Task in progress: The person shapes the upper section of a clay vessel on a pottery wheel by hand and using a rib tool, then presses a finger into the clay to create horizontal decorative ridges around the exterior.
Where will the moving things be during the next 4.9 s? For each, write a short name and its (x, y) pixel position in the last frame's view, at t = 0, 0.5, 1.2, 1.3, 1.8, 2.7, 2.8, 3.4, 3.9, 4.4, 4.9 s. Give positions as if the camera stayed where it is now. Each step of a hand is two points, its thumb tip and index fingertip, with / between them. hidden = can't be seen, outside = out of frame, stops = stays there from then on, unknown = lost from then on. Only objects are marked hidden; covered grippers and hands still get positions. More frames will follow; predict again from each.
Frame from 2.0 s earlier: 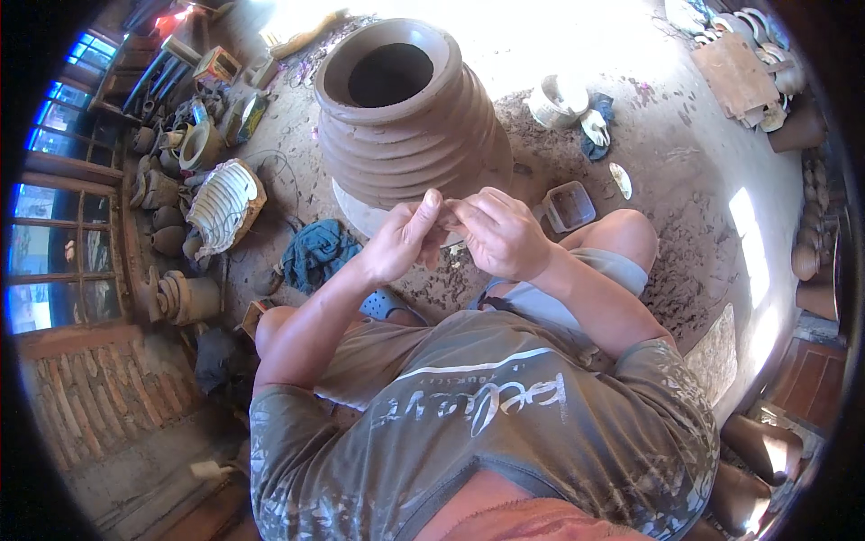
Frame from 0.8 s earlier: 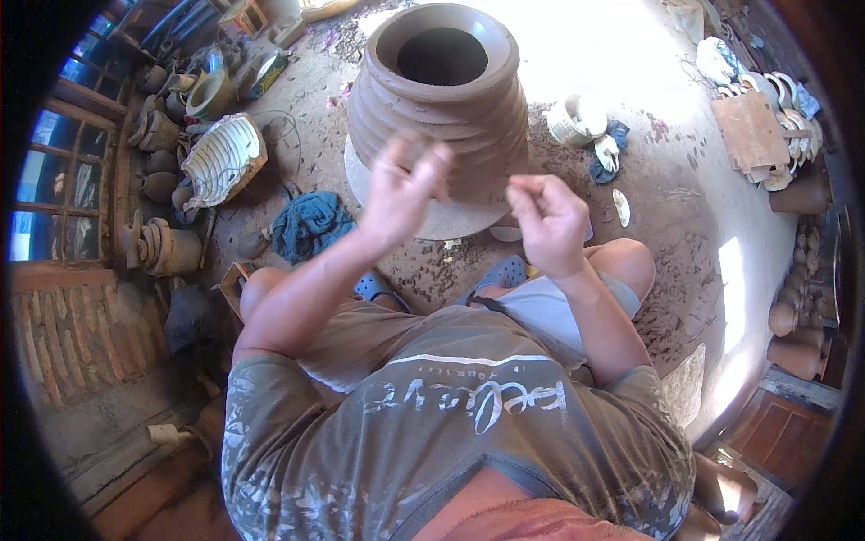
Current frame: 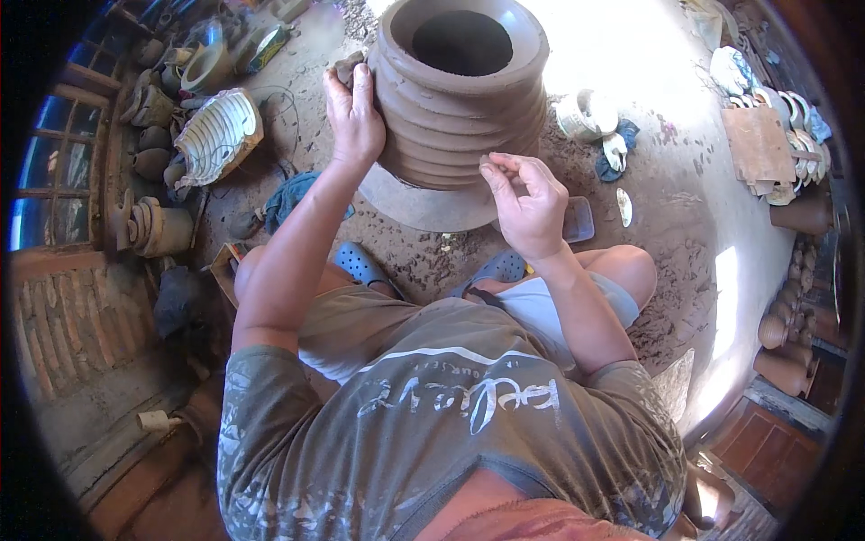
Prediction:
round pottery wheel: (432, 207) (427, 205) (432, 208) (431, 209) (421, 207) (407, 191) (407, 191) (407, 191) (407, 191) (438, 214) (420, 206)
small lump of clay: (347, 68) (350, 41) (342, 67) (340, 76) (347, 89) (465, 220) (464, 199) (478, 212) (481, 226) (320, 76) (345, 58)
left hand: (360, 65)/(352, 60) (365, 52)/(360, 40) (351, 63)/(331, 63) (354, 69)/(326, 70) (362, 88)/(336, 82) (472, 191)/(478, 227) (475, 193)/(475, 209) (495, 217)/(488, 226) (490, 203)/(485, 242) (328, 79)/(339, 64) (346, 55)/(357, 50)
right hand: (486, 168)/(495, 161) (476, 162)/(505, 173) (508, 171)/(534, 125) (499, 176)/(531, 130) (450, 208)/(507, 150) (474, 224)/(480, 200) (476, 238)/(481, 208) (497, 231)/(499, 208) (499, 240)/(502, 221) (494, 190)/(495, 178) (460, 172)/(478, 181)

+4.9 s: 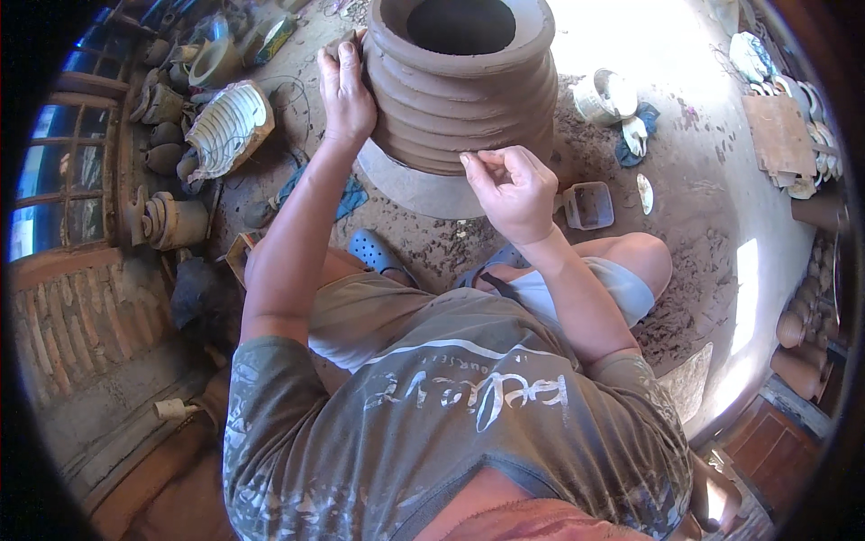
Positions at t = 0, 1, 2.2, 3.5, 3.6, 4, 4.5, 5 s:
ridged clay vessel: (459, 81) (454, 81) (476, 77) (454, 79) stops
round pottery wheel: (426, 195) (444, 195) (402, 167) (446, 198) (445, 197) (432, 194) (444, 194) (434, 197)
small lump of clay: (343, 46) (335, 70) (453, 189) (339, 74) (340, 70) (334, 58) (325, 40) (327, 71)
left hand: (343, 44)/(355, 37) (339, 66)/(344, 52) (456, 195)/(457, 200) (338, 76)/(336, 61) (338, 72)/(341, 58) (332, 51)/(342, 45) (334, 42)/(349, 32) (324, 67)/(331, 61)
right hand: (467, 158)/(486, 167) (516, 160)/(542, 112) (460, 222)/(471, 172) (523, 172)/(527, 159) (521, 166)/(527, 152) (486, 164)/(502, 163) (518, 143)/(533, 142) (496, 173)/(530, 129)

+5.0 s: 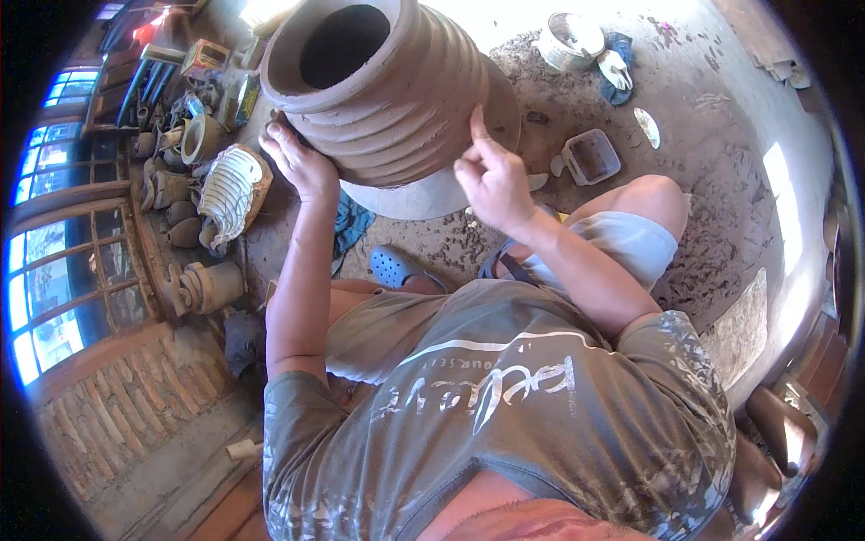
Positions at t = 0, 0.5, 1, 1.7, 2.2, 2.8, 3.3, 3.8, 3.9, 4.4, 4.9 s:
ridged clay vessel: (376, 89) (379, 83) (377, 84) (358, 93) (358, 93) (369, 87) (393, 73) (379, 79) stops
round pottery wheel: (412, 202) (404, 200) (405, 200) (356, 213) (356, 213) (389, 217) (418, 199) (415, 199) (410, 199) (415, 197) (418, 197)
small lump of clay: (274, 126) (279, 136) (279, 125) (455, 218) (463, 208) (257, 120) (278, 103) (287, 97) (285, 97) (281, 94) (288, 101)
left hand: (268, 126)/(277, 115) (267, 134)/(281, 117) (273, 128)/(285, 115) (445, 206)/(473, 221) (453, 190)/(470, 232) (264, 122)/(264, 95) (283, 101)/(282, 94) (288, 98)/(289, 89) (283, 100)/(288, 89) (281, 95)/(286, 83) (289, 100)/(277, 100)
right hand: (461, 159)/(476, 105) (452, 181)/(463, 126) (447, 201)/(459, 135) (452, 228)/(434, 200) (466, 215)/(451, 190) (486, 131)/(484, 106) (421, 105)/(423, 94) (384, 91)/(439, 18) (383, 97)/(434, 26) (407, 78)/(445, 27) (460, 76)/(458, 34)

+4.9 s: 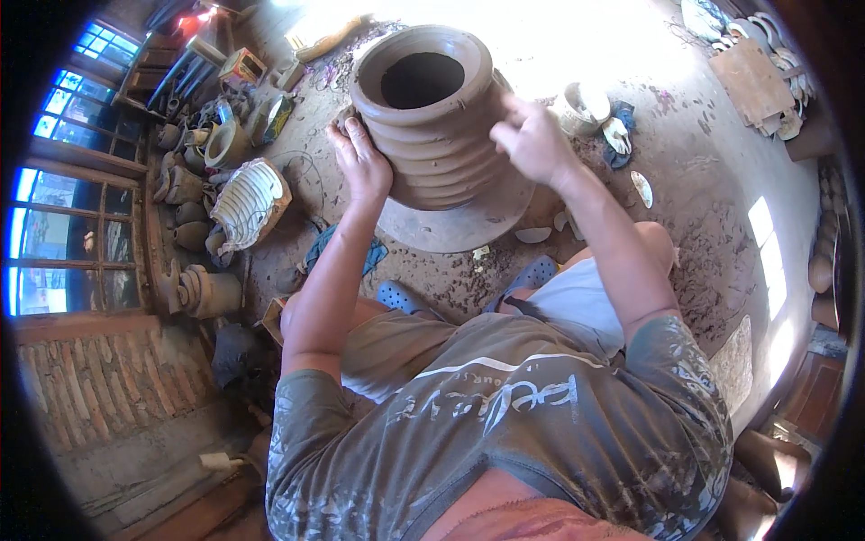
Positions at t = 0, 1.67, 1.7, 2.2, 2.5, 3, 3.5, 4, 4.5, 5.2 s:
ridged clay vessel: (428, 116) (450, 115) (450, 115) (435, 117) (431, 115) (431, 119) (436, 116) stops
round pottery wheel: (446, 229) (465, 227) (465, 227) (449, 229) (439, 228) (439, 226) (445, 227) (439, 233) (425, 233) (439, 236)
small lump of clay: (343, 120) (332, 140) (332, 139) (350, 133) (350, 127) (342, 108) (346, 122) (372, 152) (366, 171) (379, 150)
left hand: (349, 119)/(331, 118) (340, 150)/(349, 136) (333, 147)/(335, 129) (353, 136)/(347, 120) (351, 125)/(345, 113) (337, 110)/(345, 99) (344, 121)/(342, 108) (373, 156)/(361, 134) (364, 177)/(351, 147) (382, 152)/(359, 134)
right hand: (500, 126)/(500, 91) (497, 151)/(499, 140) (499, 152)/(501, 139) (471, 149)/(477, 144) (440, 148)/(451, 146) (454, 150)/(480, 150) (510, 147)/(519, 114) (468, 195)/(492, 126) (440, 213)/(442, 207) (433, 146)/(431, 145)

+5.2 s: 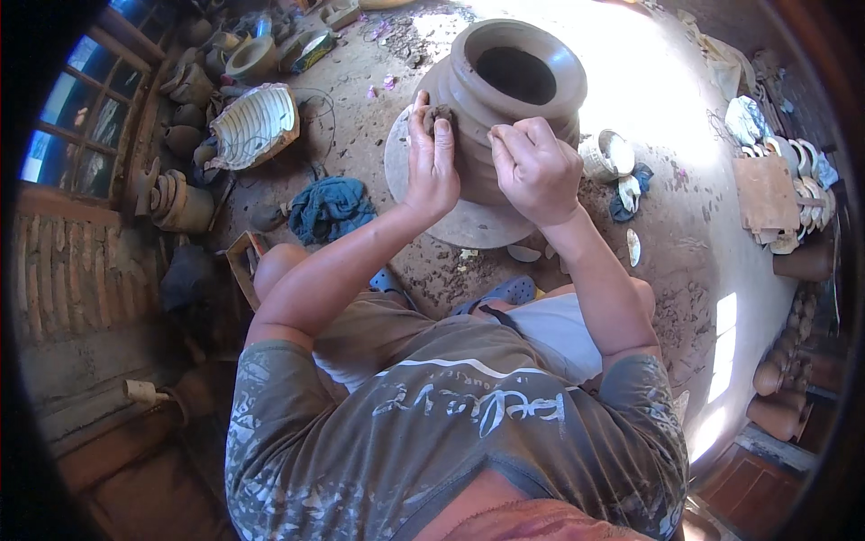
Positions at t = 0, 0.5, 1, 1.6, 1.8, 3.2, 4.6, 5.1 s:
round pottery wheel: (476, 226) (479, 221) (492, 222) (493, 218) (493, 218) (493, 218) (485, 213) (482, 217)
small lump of clay: (438, 119) (427, 103) (434, 131) (415, 131) (450, 176) (396, 78) (405, 85) (422, 118)
left hand: (443, 123)/(422, 95) (434, 104)/(419, 80) (437, 137)/(427, 110) (407, 131)/(423, 114) (451, 167)/(466, 179) (413, 78)/(410, 71) (417, 86)/(406, 72) (430, 118)/(414, 96)
right hand: (499, 139)/(500, 137) (568, 142)/(565, 137) (534, 179)/(557, 143) (461, 201)/(462, 173) (474, 215)/(492, 170) (539, 191)/(546, 178) (557, 176)/(571, 143) (499, 204)/(546, 160)

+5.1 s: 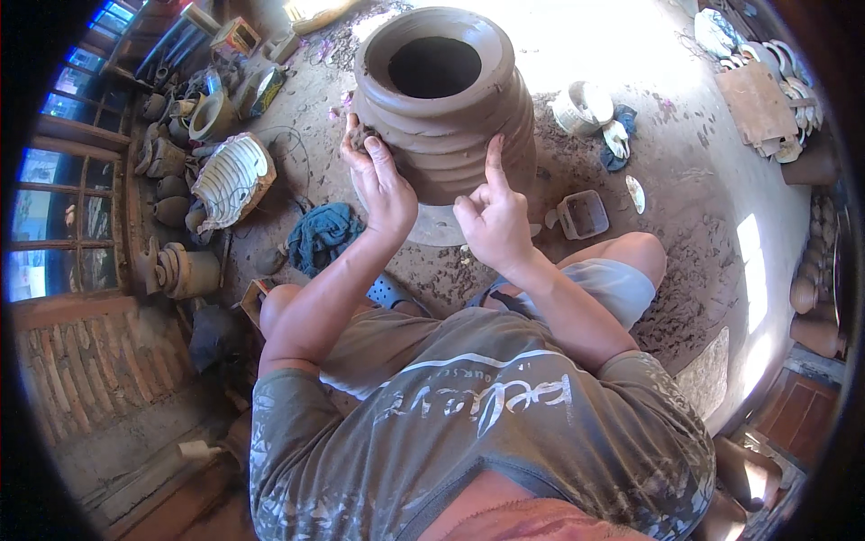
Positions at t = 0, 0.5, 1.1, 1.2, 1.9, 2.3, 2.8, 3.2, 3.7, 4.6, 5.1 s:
round pottery wheel: (438, 226) (483, 214) (412, 206) (412, 206) (412, 206) (412, 206) (412, 206) (412, 206) (449, 223) (440, 220) (438, 222)
small lump of clay: (362, 138) (342, 131) (455, 191) (466, 203) (484, 222) (484, 213) (485, 217) (492, 218) (349, 117) (336, 91) (340, 106)
left hand: (367, 138)/(351, 118) (339, 141)/(347, 120) (477, 192)/(473, 213) (487, 209)/(482, 222) (481, 203)/(495, 246) (488, 218)/(483, 222) (495, 213)/(493, 217) (489, 196)/(487, 228) (354, 121)/(346, 102) (333, 95)/(342, 83) (343, 110)/(342, 93)
right hand: (465, 199)/(501, 139) (412, 230)/(407, 186) (478, 215)/(479, 191) (487, 219)/(485, 196) (490, 234)/(491, 216) (493, 231)/(493, 197) (496, 232)/(498, 209) (514, 230)/(516, 212) (516, 173)/(518, 162) (514, 146)/(529, 150) (503, 192)/(519, 136)

